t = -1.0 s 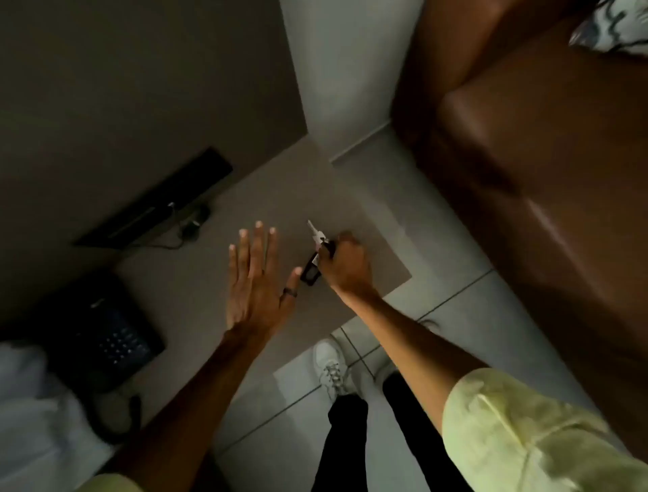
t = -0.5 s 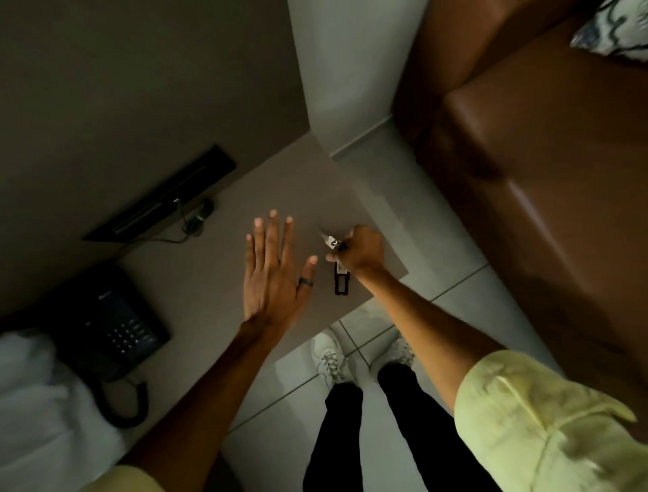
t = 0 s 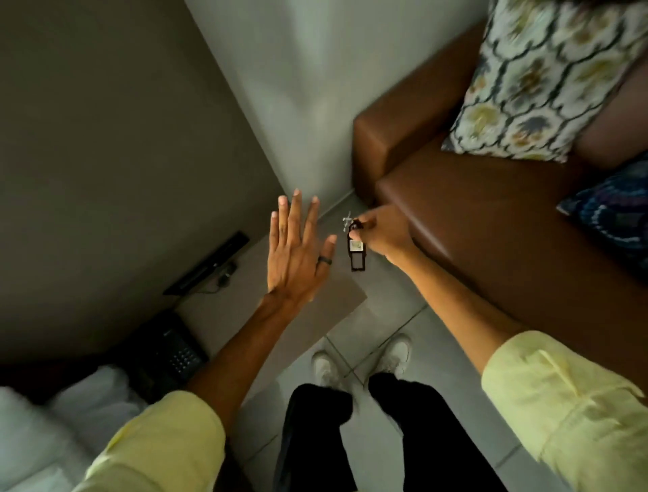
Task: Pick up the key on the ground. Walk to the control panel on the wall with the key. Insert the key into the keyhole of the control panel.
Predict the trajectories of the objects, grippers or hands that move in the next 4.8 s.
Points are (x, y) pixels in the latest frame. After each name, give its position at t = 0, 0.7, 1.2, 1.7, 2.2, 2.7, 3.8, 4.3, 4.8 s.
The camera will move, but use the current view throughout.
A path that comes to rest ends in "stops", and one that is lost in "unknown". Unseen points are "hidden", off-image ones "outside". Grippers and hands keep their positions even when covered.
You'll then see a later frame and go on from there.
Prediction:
keys with black tag: (355, 243) outside hidden hidden hidden hidden hidden hidden hidden

